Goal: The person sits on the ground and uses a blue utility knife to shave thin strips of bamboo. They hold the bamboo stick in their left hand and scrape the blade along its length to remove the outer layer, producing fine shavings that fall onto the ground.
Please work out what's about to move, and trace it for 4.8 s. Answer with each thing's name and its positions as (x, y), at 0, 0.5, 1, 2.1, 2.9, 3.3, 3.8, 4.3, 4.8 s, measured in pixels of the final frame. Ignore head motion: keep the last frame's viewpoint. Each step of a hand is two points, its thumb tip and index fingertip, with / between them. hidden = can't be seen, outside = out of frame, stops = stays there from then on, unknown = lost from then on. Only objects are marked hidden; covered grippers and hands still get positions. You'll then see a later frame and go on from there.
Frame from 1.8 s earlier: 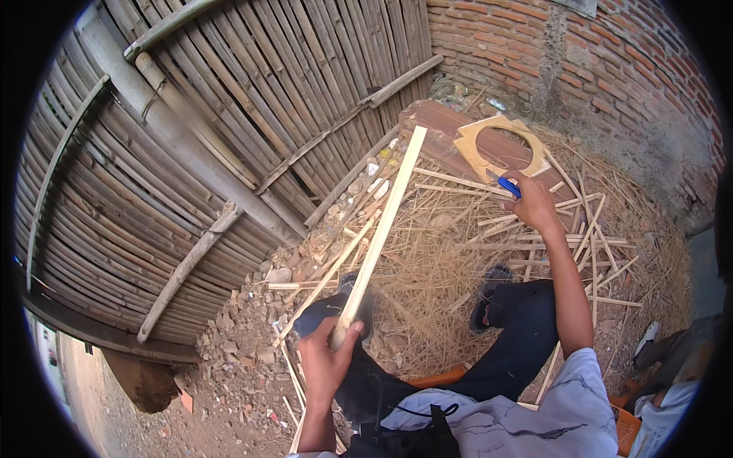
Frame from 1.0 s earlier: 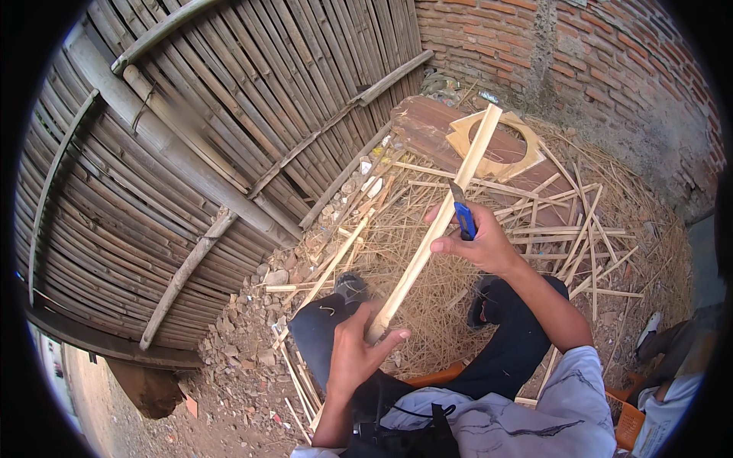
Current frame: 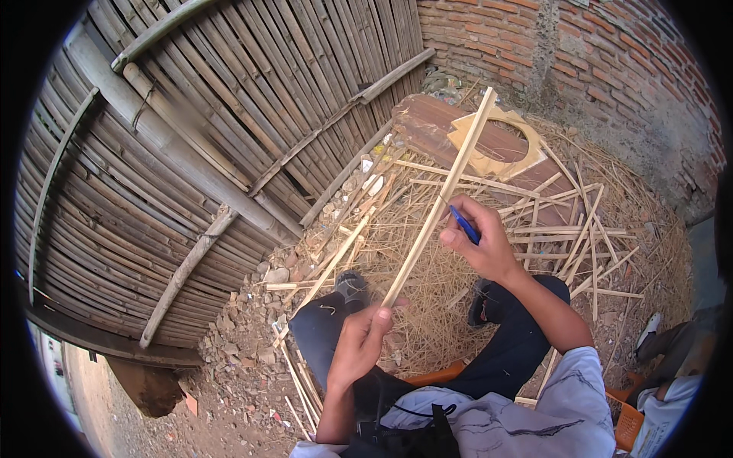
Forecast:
long flat pale bamboo strip: (433, 218) (425, 192) (413, 183) (420, 186) (423, 194) (424, 198) (420, 209) (416, 225) (408, 252)
blue utility knife: (463, 223) (402, 294) (400, 294) (419, 258) (427, 246) (426, 247) (432, 237) (442, 221) (475, 176)
left hand: (389, 310)/(401, 304) (408, 310)/(394, 301) (413, 300)/(396, 300) (404, 294)/(391, 303) (390, 300)/(388, 306) (381, 305)/(380, 314) (376, 311)/(375, 324) (370, 320)/(368, 333) (361, 330)/(360, 345)
right hand: (437, 237)/(443, 225) (399, 308)/(404, 285) (405, 305)/(405, 285) (414, 272)/(422, 250) (420, 257)/(433, 240) (421, 259)/(433, 241) (425, 247)/(438, 230) (434, 232)/(447, 216) (461, 184)/(472, 173)

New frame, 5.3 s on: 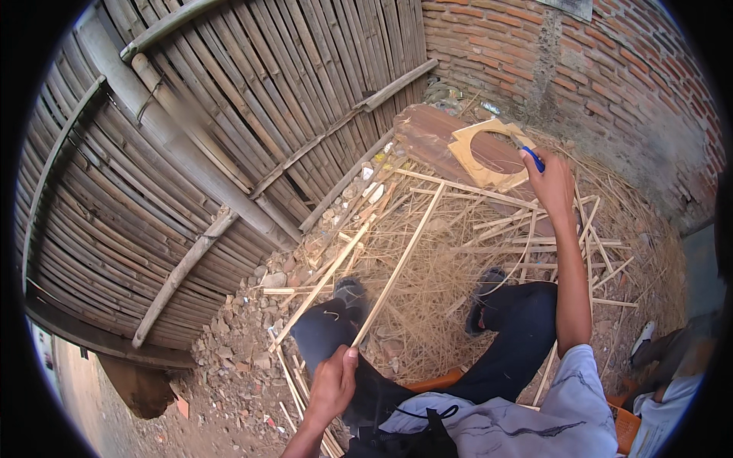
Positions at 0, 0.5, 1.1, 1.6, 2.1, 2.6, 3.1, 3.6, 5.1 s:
long flat pale bamboo strip: (399, 269) (399, 231) (444, 237) (423, 204) (428, 191) (427, 181) (428, 185) (428, 193) (377, 260)
blue utility knife: (530, 155) (492, 193) (481, 204) (427, 268) (419, 281) (414, 289) (424, 273) (424, 274) (496, 182)
left hand: (352, 348)/(352, 362) (359, 316)/(375, 335) (398, 318)/(402, 336) (392, 305)/(391, 314) (405, 298)/(402, 298) (418, 296)/(408, 292) (406, 292)/(406, 302) (400, 300)/(399, 309) (356, 345)/(356, 365)
right hand: (520, 155)/(530, 157) (472, 201)/(469, 182) (455, 222)/(446, 208) (423, 280)/(432, 259) (415, 296)/(424, 273) (415, 299)/(421, 278) (420, 288)/(429, 264) (421, 285)/(430, 263) (492, 175)/(497, 176)

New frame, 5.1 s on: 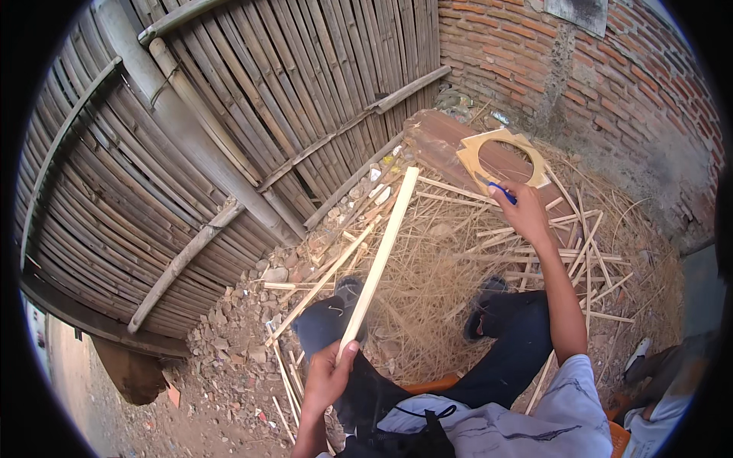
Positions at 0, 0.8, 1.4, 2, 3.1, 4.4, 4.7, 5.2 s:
long flat pale bamboo strip: (380, 261) (426, 194) (427, 189) (429, 215) (426, 187) (403, 259) (406, 228) (430, 196)
blue utility knife: (500, 190) (414, 290) (418, 282) (432, 260) (415, 287) (516, 173) (490, 201) (421, 283)
left hand: (355, 344)/(354, 365) (408, 306)/(409, 307) (405, 294)/(404, 320) (403, 309)/(398, 324) (403, 291)/(402, 325) (374, 334)/(372, 355) (384, 314)/(382, 323) (411, 303)/(404, 298)
right hand: (497, 184)/(502, 184) (413, 301)/(420, 282) (418, 291)/(427, 272) (428, 271)/(438, 254) (415, 298)/(421, 281) (507, 168)/(512, 165) (481, 203)/(486, 194) (421, 293)/(425, 274)

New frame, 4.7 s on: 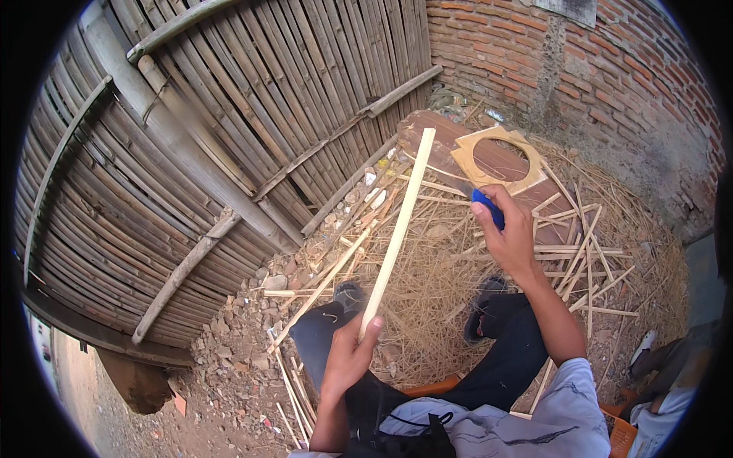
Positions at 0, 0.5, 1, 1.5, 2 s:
long flat pale bamboo strip: (400, 232) (422, 200) (415, 190) (417, 196) (419, 204)
blue utility knife: (483, 203) (414, 287) (405, 300) (417, 280) (418, 279)
left hand: (379, 319)/(379, 327) (405, 308)/(398, 303) (407, 302)/(405, 311) (402, 302)/(402, 317) (396, 310)/(394, 326)
right hand: (473, 206)/(479, 196) (414, 298)/(418, 279) (405, 310)/(409, 291) (414, 293)/(420, 272) (415, 292)/(423, 270)

